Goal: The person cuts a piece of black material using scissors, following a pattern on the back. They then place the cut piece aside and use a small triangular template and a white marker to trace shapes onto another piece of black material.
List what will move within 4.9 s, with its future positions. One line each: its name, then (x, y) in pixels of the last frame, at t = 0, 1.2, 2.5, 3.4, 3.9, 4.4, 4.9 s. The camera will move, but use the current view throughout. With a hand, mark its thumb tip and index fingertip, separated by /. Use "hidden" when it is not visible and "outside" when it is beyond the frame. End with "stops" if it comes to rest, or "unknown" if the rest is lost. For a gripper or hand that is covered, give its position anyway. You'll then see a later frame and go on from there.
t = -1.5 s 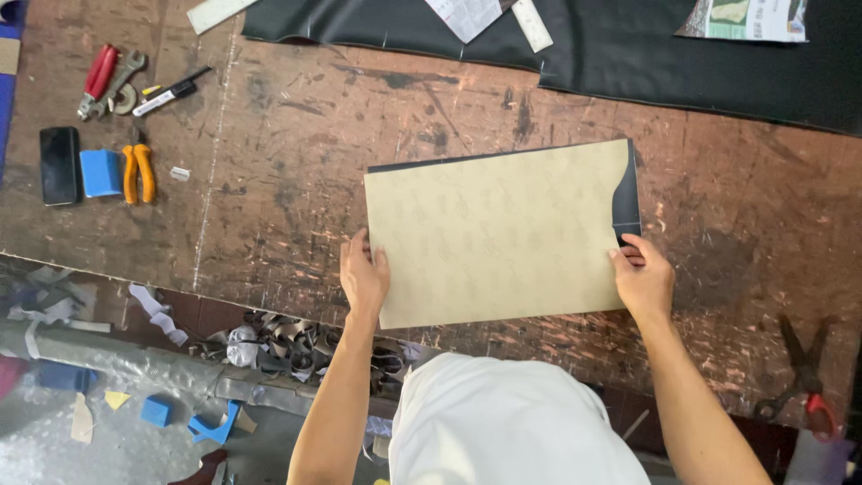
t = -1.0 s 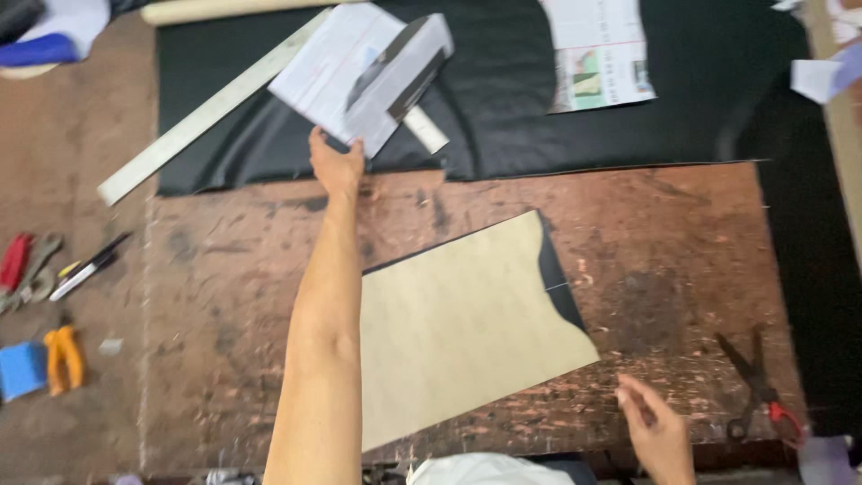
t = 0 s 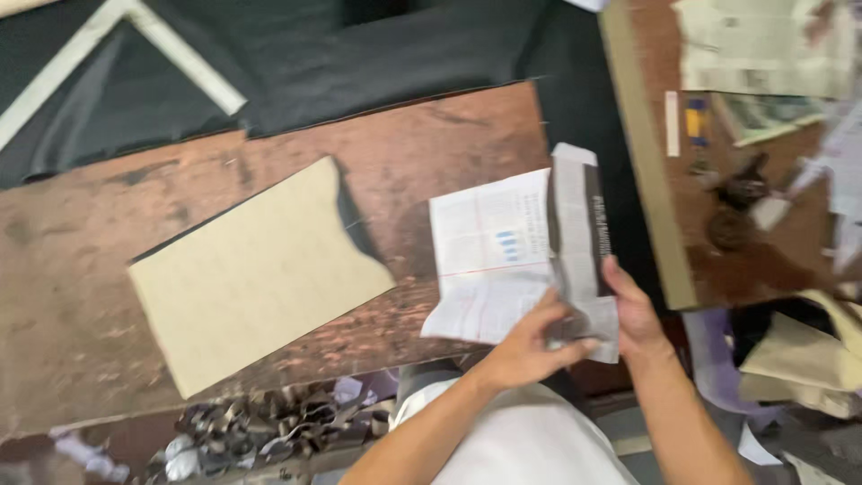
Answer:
folded newspaper pattern sheet: (523, 256) (665, 218) (650, 225) (612, 262) stops
left hand: (589, 351)/(583, 328) (729, 249)/(722, 229) (681, 247)/(657, 218) (572, 285)/(560, 270) (595, 287)/(566, 273) (588, 286)/(559, 275) (586, 273)/(553, 274)
right hand: (611, 258)/(569, 260) (720, 237)/(715, 174) (776, 187)/(770, 162) (668, 284)/(641, 250) (650, 262)/(624, 226) (639, 245)/(617, 207) (636, 245)/(616, 207)

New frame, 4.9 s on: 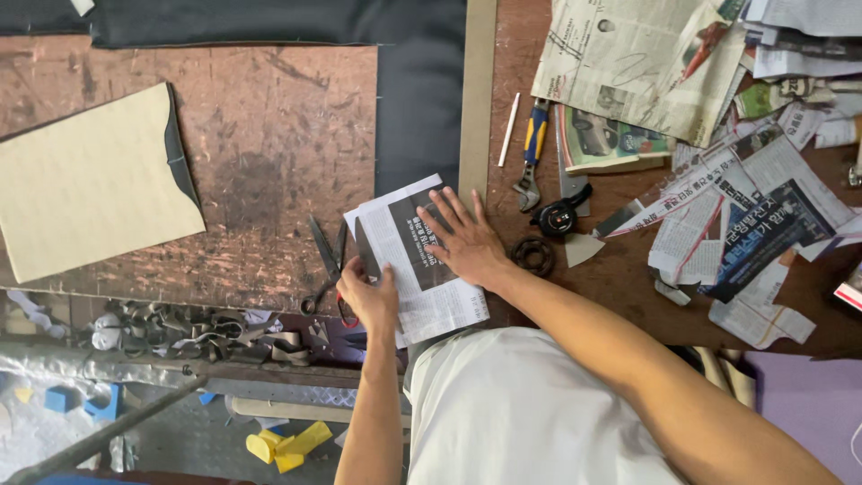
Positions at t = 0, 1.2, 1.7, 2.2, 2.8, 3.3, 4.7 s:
folded newspaper pattern sheet: (416, 260) (408, 262) (676, 78) outside (789, 8) (789, 8) hidden
left hand: (387, 264)/(353, 256) (370, 261)/(369, 256) (385, 242)/(389, 240) (390, 241)/(390, 249) (391, 237)/(390, 246) (400, 241)/(395, 244) (65, 278)/(55, 270)
right hand: (421, 248)/(414, 204) (443, 230)/(456, 183) (762, 65)/(767, 69) outside outside (598, 203)/(598, 184) (269, 242)/(270, 229)

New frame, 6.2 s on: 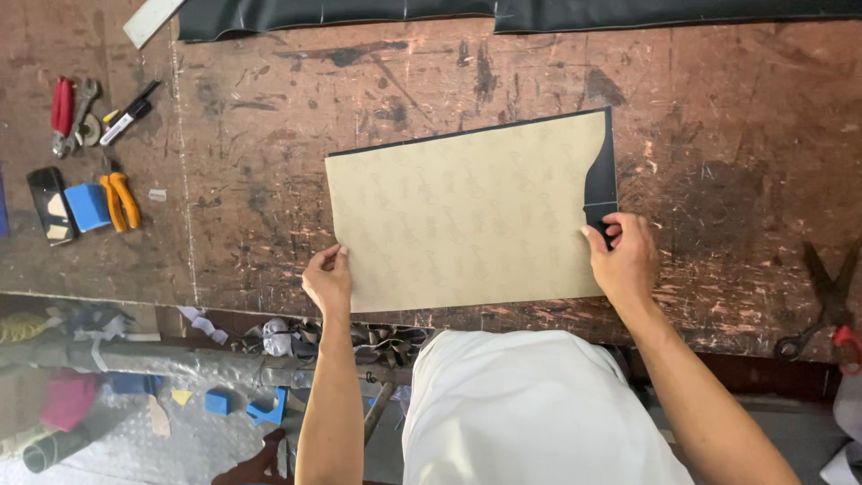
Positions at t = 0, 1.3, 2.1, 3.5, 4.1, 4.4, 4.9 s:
scissors with red and black handles: (832, 307) (832, 307) (832, 307) (832, 307) (832, 307) (825, 323) (768, 333)
left hand: (343, 245)/(337, 244) (345, 242)/(339, 239) (344, 243)/(339, 239) (343, 241)/(338, 237) (493, 258)/(498, 240) (591, 299)/(617, 275) (585, 302)/(613, 280)
right hand: (585, 233)/(608, 223) (591, 228)/(600, 216) (589, 230)/(600, 216) (595, 226)/(607, 214) (798, 331)/(849, 321) (791, 355)/(837, 332) (718, 388)/(725, 351)

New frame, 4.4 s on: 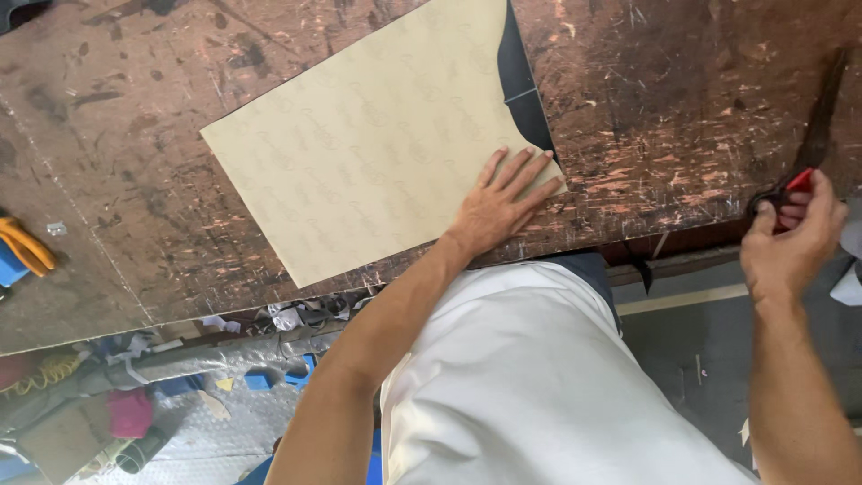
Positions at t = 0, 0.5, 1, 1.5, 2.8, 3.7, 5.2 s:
scissors with red and black handles: (805, 162) (738, 192) (586, 252) (584, 242) (593, 236) (599, 216) (596, 189)
left hand: (538, 209)/(558, 175) (532, 213)/(555, 182) (535, 215)/(556, 183) (534, 213)/(556, 180) (535, 214)/(555, 178) (534, 199)/(531, 160) (514, 178)/(519, 147)
right hand: (767, 209)/(817, 171) (688, 268)/(692, 226) (586, 312)/(584, 293) (574, 291)/(581, 271) (589, 286)/(595, 269) (607, 272)/(610, 251) (621, 245)/(621, 217)

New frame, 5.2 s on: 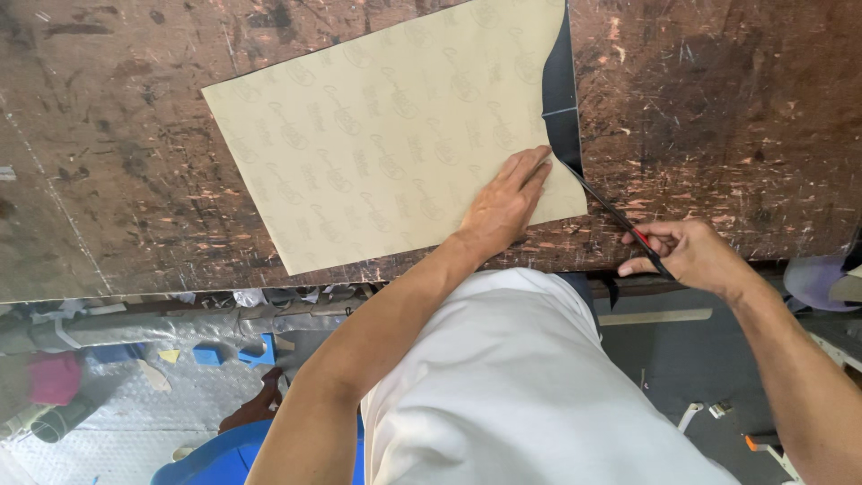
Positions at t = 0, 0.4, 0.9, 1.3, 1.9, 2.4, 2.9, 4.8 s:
scissors with red and black handles: (614, 216) (618, 214) (602, 221) (596, 233) (579, 244) (567, 245) (566, 248) (746, 172)
left hand: (537, 193)/(547, 163) (539, 193)/(546, 159) (538, 192)/(541, 150) (537, 192)/(540, 149) stops
right hand: (626, 272)/(626, 244) (626, 268)/(627, 242) (602, 273)/(604, 250) (585, 274)/(588, 253) (555, 264)/(563, 251) (539, 252)/(551, 240) (537, 249)/(547, 237) (659, 218)/(713, 187)

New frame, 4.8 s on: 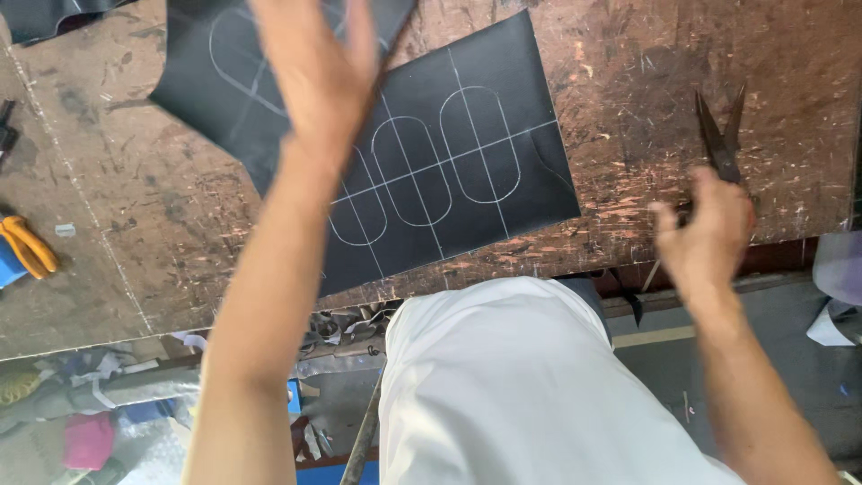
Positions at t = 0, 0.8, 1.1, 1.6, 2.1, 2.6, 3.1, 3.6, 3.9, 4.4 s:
rectangular black beige-backed piece with traced ovals: (420, 168) (454, 208) (458, 227) (440, 222) (439, 220) (438, 220) (439, 219) (447, 213) (441, 214) (433, 222)
right hand: (651, 212)/(696, 177) (617, 250)/(601, 243) (587, 171)/(578, 171) (502, 181)/(504, 136) (498, 180)/(505, 127) (499, 178)/(509, 122) stops

